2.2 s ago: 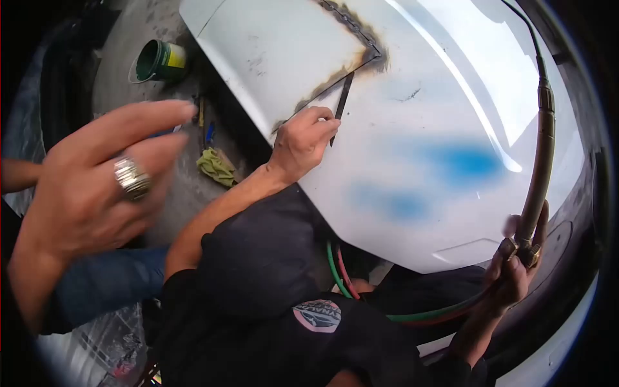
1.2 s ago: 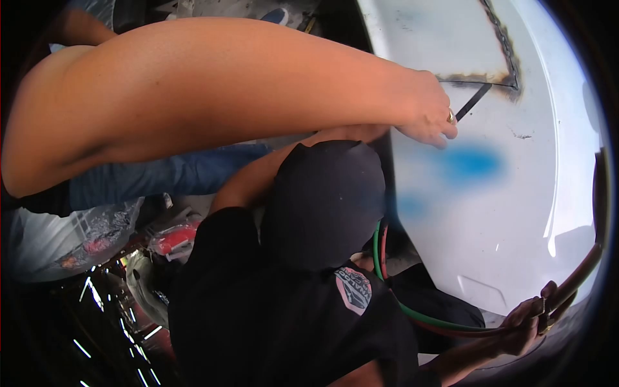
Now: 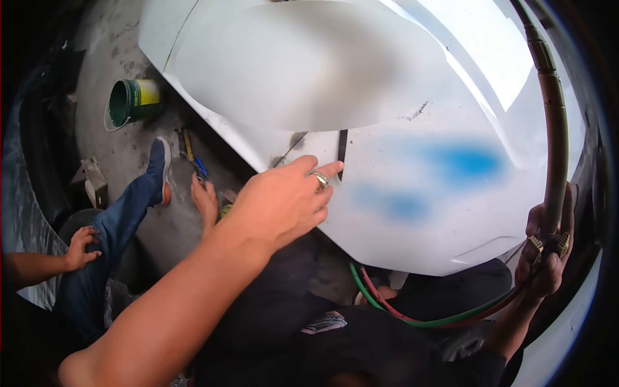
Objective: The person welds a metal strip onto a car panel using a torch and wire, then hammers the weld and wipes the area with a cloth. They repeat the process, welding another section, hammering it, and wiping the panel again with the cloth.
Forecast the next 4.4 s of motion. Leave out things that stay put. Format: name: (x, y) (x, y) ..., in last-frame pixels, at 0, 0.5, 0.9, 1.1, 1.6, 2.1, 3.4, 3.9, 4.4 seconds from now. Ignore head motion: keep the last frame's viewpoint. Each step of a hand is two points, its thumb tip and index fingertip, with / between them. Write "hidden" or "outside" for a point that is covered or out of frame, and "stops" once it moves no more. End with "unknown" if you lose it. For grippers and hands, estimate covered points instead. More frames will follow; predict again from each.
brass welding torch: (557, 135) (515, 158) (506, 166) (489, 169) (456, 166) (451, 161) stops
coiled welding wire: hidden (218, 186) (200, 154) (245, 138) (278, 157) (291, 131) stops
left hand: (288, 204)/(304, 191) (301, 195)/(301, 191) (307, 194)/(306, 191) (311, 197)/(309, 192) (290, 149)/(298, 152) (289, 145)/(298, 147) stops
right hand: (550, 253)/(556, 182) (551, 278)/(539, 211) (545, 280)/(529, 217) (530, 281)/(519, 221) (509, 271)/(497, 214) (506, 267)/(496, 212) stops

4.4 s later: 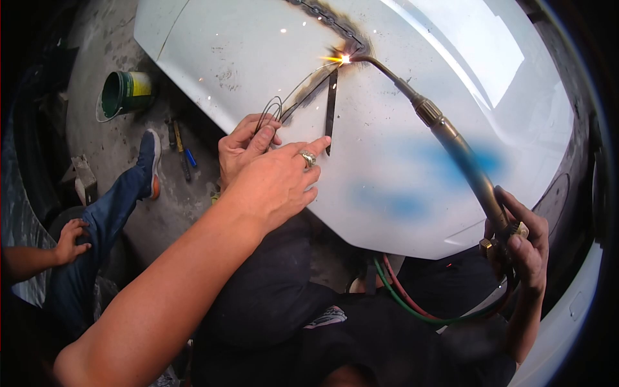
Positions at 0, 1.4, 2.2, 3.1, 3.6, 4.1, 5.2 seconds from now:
brass welding torch: (445, 133) (444, 128) (442, 128) (442, 126) (442, 125) (443, 125) (566, 119)
coiled welding wire: (276, 107) (276, 105) (276, 103) (276, 103) (275, 102) (276, 102) (168, 153)
left hand: (276, 120)/(282, 123) (272, 120)/(280, 123) (270, 117)/(280, 117) (274, 118)/(282, 120) (272, 118)/(281, 119) (275, 117)/(282, 122) (289, 179)/(293, 172)
right hand: (515, 241)/(498, 187) (515, 238)/(498, 183) (514, 235)/(497, 183) (514, 234)/(498, 180) (515, 234)/(499, 180) (517, 236)/(498, 181) (560, 233)/(556, 182)

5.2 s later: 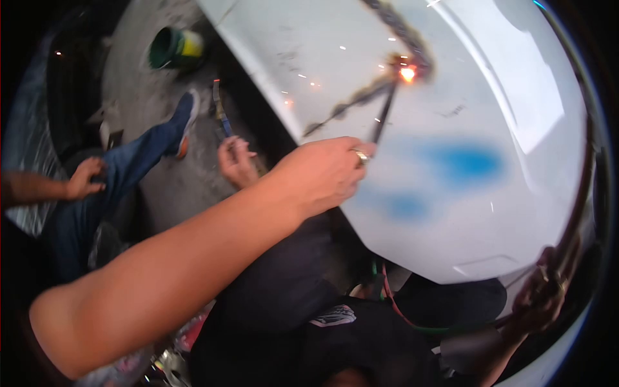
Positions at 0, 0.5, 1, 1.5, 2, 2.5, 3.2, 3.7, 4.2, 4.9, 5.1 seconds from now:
brass welding torch: (586, 189) (591, 204) (589, 174) (587, 180) (589, 186) (580, 208) (585, 194) (587, 188) hidden hidden hidden
thin dark metal strip: (384, 114) (384, 114) (384, 114) (374, 116) (405, 134) hidden hidden (416, 160) stops
wooden-handled brush: hidden hidden hidden hidden hidden (267, 185) (244, 193) (387, 81) (375, 100) (368, 94) (382, 79)
left hand: (333, 177)/(337, 171) (344, 181)/(340, 181) (341, 175)/(336, 175) (379, 106)/(382, 120) (383, 146)/(387, 141) (237, 151)/(237, 149) (247, 206)/(244, 202) (352, 113)/(372, 85) (331, 133)/(356, 108) (322, 133)/(343, 106) (336, 117)/(360, 88)
right hand: (556, 288)/(563, 243) (567, 274)/(571, 243) (570, 261)/(573, 219) (563, 270)/(574, 218) (558, 275)/(574, 219) (562, 271)/(560, 235) (566, 265)/(565, 232) (550, 278)/(565, 224) (558, 289)/(575, 231) (555, 298)/(575, 240) (562, 293)/(581, 233)

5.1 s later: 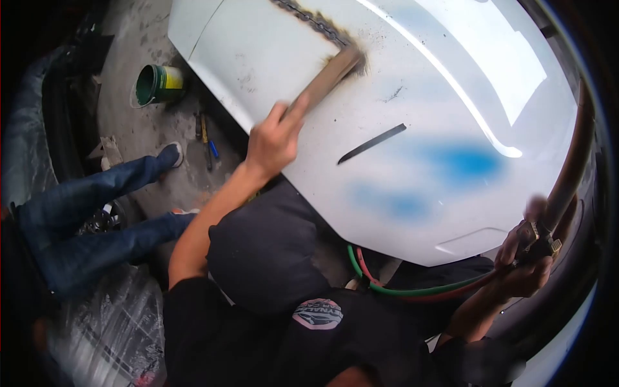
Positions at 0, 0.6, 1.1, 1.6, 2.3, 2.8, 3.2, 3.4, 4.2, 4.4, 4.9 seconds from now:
brass welding torch: (582, 135) (568, 154) (559, 141) (571, 133) (595, 181) (582, 184) (576, 179) (576, 181) (566, 197) (565, 201) (567, 216)
wooden-handled brush: (324, 82) (203, 144) hidden hidden hidden hidden hidden hidden hidden hidden hidden
green cloth: (250, 205) (250, 205) (244, 204) (227, 183) (292, 130) (238, 167) (300, 143) (380, 64) (259, 173) (264, 172) (293, 154)
left hand: (295, 124)/(307, 94) (215, 167)/(205, 154) (250, 202)/(238, 193) (231, 189)/(218, 173) (274, 137)/(294, 120) (230, 165)/(231, 148) (288, 139)/(298, 123) (355, 56)/(371, 45) (249, 169)/(253, 156) (253, 167)/(257, 154) (278, 150)/(283, 137)
right hand: (550, 252)/(565, 183) (550, 231)/(545, 189) (546, 231)/(522, 195) (531, 270)/(550, 196) (543, 298)/(565, 230) (536, 287)/(562, 215) (536, 279)/(552, 215) (534, 282)/(552, 209) (533, 279)/(550, 213) (533, 279)/(547, 214) (534, 286)/(549, 223)

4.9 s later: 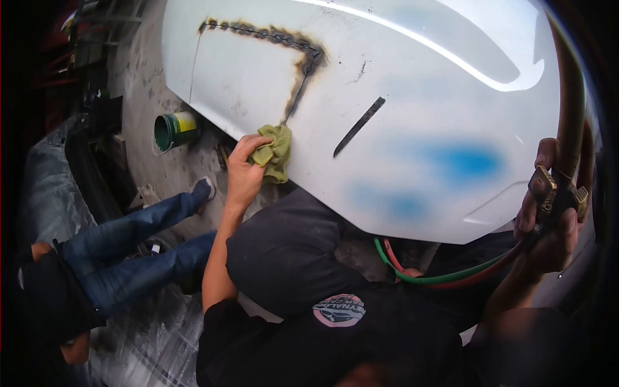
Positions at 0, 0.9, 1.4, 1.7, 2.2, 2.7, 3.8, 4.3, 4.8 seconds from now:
brass welding torch: (572, 97) (565, 88) (562, 90) (570, 105) (562, 103) (565, 101) (555, 88) (541, 95) (511, 49)
green cloth: (274, 151) (252, 164) (268, 153) (279, 140) (304, 72) (255, 149) (233, 195) (243, 197) (263, 198)
left hand: (270, 154)/(271, 141) (243, 162)/(250, 150) (260, 154)/(264, 141) (272, 142)/(275, 128) (291, 77)/(305, 62) (239, 151)/(250, 135) (221, 192)/(229, 182) (234, 200)/(235, 189) (259, 192)/(256, 185)
right hand: (567, 211)/(562, 125) (572, 199)/(548, 125) (566, 201)/(541, 135) (571, 210)/(541, 155) (562, 205)/(536, 135) (567, 200)/(535, 138) (560, 198)/(550, 114) (542, 187)/(542, 129) (524, 196)/(535, 111)

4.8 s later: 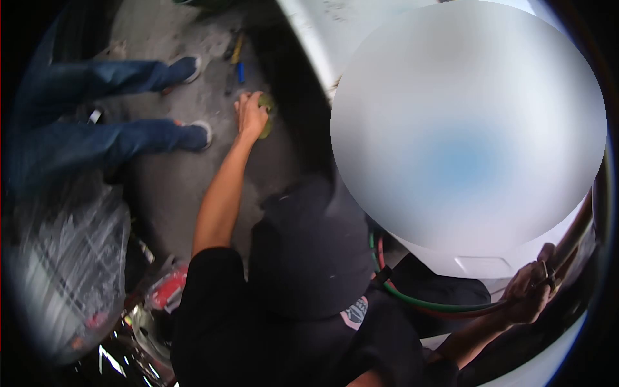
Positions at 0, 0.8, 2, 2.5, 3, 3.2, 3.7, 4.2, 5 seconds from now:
brass welding torch: (583, 218) (593, 184) (596, 187) (596, 189) (593, 189) (593, 191) (589, 185) (589, 176) hidden
thin dark metal strip: hidden (437, 127) (364, 96) (370, 72) (375, 71) (382, 74) (399, 90) (397, 100) (401, 101)
left hand: (262, 105)/(263, 95) (413, 117)/(416, 112) (343, 105)/(345, 97) (361, 73)/(373, 63) (361, 76)/(373, 65) (370, 86)/(384, 75) (385, 118)/(394, 108) (390, 104)/(398, 99) (369, 104)/(398, 104)
right hand: (547, 282)/(562, 242) (547, 278)/(569, 234) (546, 280)/(569, 233) (544, 281)/(568, 233) (543, 282)/(566, 234) (542, 282)/(566, 235) (541, 280)/(563, 231) (543, 274)/(561, 227) (554, 273)/(571, 229)

